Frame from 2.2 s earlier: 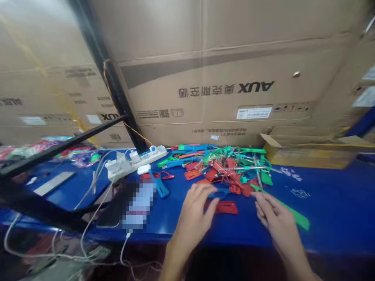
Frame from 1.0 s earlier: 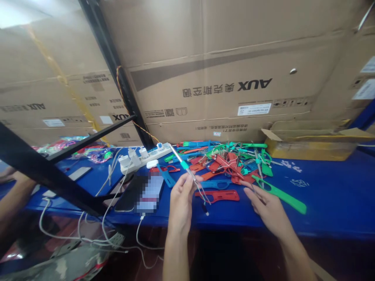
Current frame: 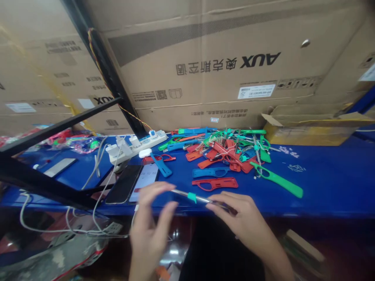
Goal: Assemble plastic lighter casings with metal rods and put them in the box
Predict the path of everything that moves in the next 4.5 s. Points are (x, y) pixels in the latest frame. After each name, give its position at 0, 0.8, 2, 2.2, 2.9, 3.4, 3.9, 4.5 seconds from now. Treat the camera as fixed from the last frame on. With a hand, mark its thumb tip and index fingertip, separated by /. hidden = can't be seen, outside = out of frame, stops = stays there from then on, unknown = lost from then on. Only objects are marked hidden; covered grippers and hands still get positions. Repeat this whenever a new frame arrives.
metal rod with teal collar and wires: (192, 197) (181, 193) (192, 179) (190, 180) (189, 188) stops
metal tweezers: (221, 206) (227, 190) (239, 189) (239, 185) (239, 185) (237, 183) (235, 182) (239, 187)
red lighter casing half: (216, 184) (216, 184) (229, 182) (229, 181) (231, 184) (229, 183) stops
left hand: (170, 197)/(168, 187) (192, 190)/(199, 187) (209, 179)/(213, 177) (209, 180)/(214, 178) (210, 185)/(212, 184) (209, 183)/(211, 183) (208, 183)/(211, 183) (211, 185)/(213, 178)
right hand: (208, 206)/(205, 205) (224, 189)/(220, 180) (232, 187)/(232, 180) (234, 184)/(232, 180) (232, 184)/(229, 182) (231, 182)/(227, 184) (235, 181)/(225, 181) (237, 187)/(229, 184)

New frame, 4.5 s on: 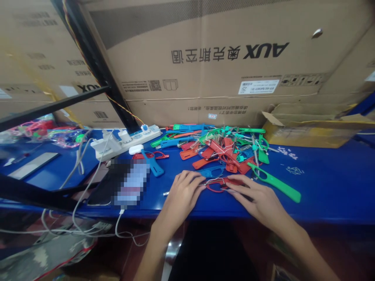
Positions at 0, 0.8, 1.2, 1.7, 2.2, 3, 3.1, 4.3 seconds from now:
metal tweezers: (234, 190) (225, 174) (228, 179) (225, 181) (226, 181) (220, 185) stops
left hand: (205, 187)/(208, 180) (203, 188)/(214, 183) (201, 187)/(211, 183) (199, 188)/(211, 181) (200, 188)/(212, 182) (211, 181)/(209, 182) (211, 181)/(209, 182) (202, 183)/(205, 182)
right hand: (233, 190)/(225, 186) (220, 177)/(222, 178) (224, 182)/(217, 183) (225, 185)/(216, 183) (225, 184)/(216, 184) (222, 187)/(213, 187) (222, 187)/(213, 187) (218, 189)/(209, 183)

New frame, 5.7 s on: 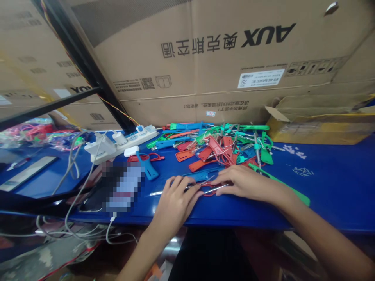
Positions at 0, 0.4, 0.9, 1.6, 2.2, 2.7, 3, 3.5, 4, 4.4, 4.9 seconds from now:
metal tweezers: (217, 189) (217, 189) (214, 191) (282, 201) (262, 176) (273, 183) (262, 186) (275, 187) (263, 182) (240, 201) (224, 192)
small teal plastic trigger: hidden hidden hidden hidden hidden hidden hidden hidden (241, 181) (223, 202) (205, 187)
left hand: (200, 192)/(203, 187) (202, 190)/(200, 187) (201, 193)/(200, 187) (202, 196)/(200, 179) (194, 188)/(194, 175) (192, 186)/(194, 179) (194, 184)/(199, 181) (241, 162)/(239, 163) (240, 179)/(238, 179) (216, 200)/(225, 198) (199, 187)/(202, 187)
right hand: (215, 195)/(208, 189) (215, 195)/(209, 189) (215, 197)/(208, 187) (278, 180)/(271, 178) (253, 181)/(249, 187) (257, 180)/(252, 177) (249, 179)/(246, 187) (261, 178)/(254, 186) (246, 184)/(251, 165) (226, 195)/(223, 199) (220, 193)/(215, 188)

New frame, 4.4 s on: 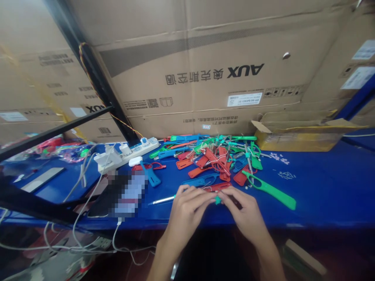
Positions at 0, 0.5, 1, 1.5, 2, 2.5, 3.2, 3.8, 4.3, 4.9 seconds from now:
metal tweezers: (232, 199) (219, 194) (218, 196) (224, 196) (231, 188) (224, 185) (223, 186) (223, 186) (222, 187) (213, 204)
small teal plastic trigger: (218, 201) (203, 190) (203, 191) (206, 193) stops
left hand: (212, 199)/(220, 197) (198, 190)/(200, 190) (197, 189)/(198, 192) (202, 193)/(201, 193) (207, 192)/(204, 191) (206, 190)/(204, 191) (205, 190)/(201, 192) (204, 190)/(205, 192) (203, 193)/(205, 192) (205, 198)/(205, 192)
right hand: (221, 195)/(218, 199) (216, 194)/(212, 191) (216, 194)/(210, 195) (218, 193)/(212, 196) (224, 187)/(220, 184) (221, 186)/(221, 192) (218, 189)/(220, 194) (218, 190)/(221, 195) (218, 190)/(219, 191) (211, 196)/(208, 192)

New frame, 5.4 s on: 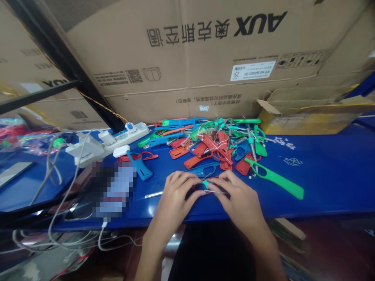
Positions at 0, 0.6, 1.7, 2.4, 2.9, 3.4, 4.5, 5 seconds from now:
metal tweezers: (216, 192) (220, 190) (273, 120) (280, 129) (277, 127) (279, 127) (277, 127) (258, 127)
small igniter with white wire: hidden hidden hidden hidden (173, 116) (186, 119) (197, 128) (198, 132)
left hand: (205, 191)/(203, 184) (203, 190)/(203, 183) (187, 132)/(188, 131) (185, 130)/(188, 130) (169, 119)/(169, 120) (181, 123)/(186, 119) (192, 132)/(196, 128) (199, 131)/(198, 133)
right hand: (210, 185)/(208, 182) (217, 181)/(215, 173) (258, 116)/(252, 127) (276, 138)/(283, 140) (272, 132)/(276, 129) (271, 132)/(273, 131) (275, 136)/(281, 136) unknown

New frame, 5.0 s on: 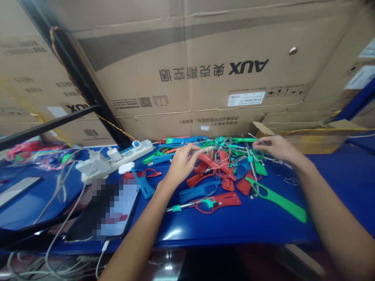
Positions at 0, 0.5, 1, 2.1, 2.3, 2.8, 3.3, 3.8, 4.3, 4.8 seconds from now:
metal tweezers: (256, 147) (227, 147) (227, 144) (231, 155) (232, 157) (231, 153) (232, 157) (236, 155) (222, 170) (232, 203)
small igniter with white wire: (200, 151) (213, 154) (216, 157) (216, 158) (216, 159) (215, 158) (220, 154) (224, 156) (211, 173) (216, 203)
left hand: (201, 151)/(201, 152) (209, 155)/(214, 149) (212, 157)/(216, 154) (212, 156)/(216, 156) (212, 157)/(216, 157) (212, 155)/(216, 157) (215, 152)/(216, 164) (216, 177)/(211, 181) (210, 193)/(212, 195) (204, 197)/(204, 200)

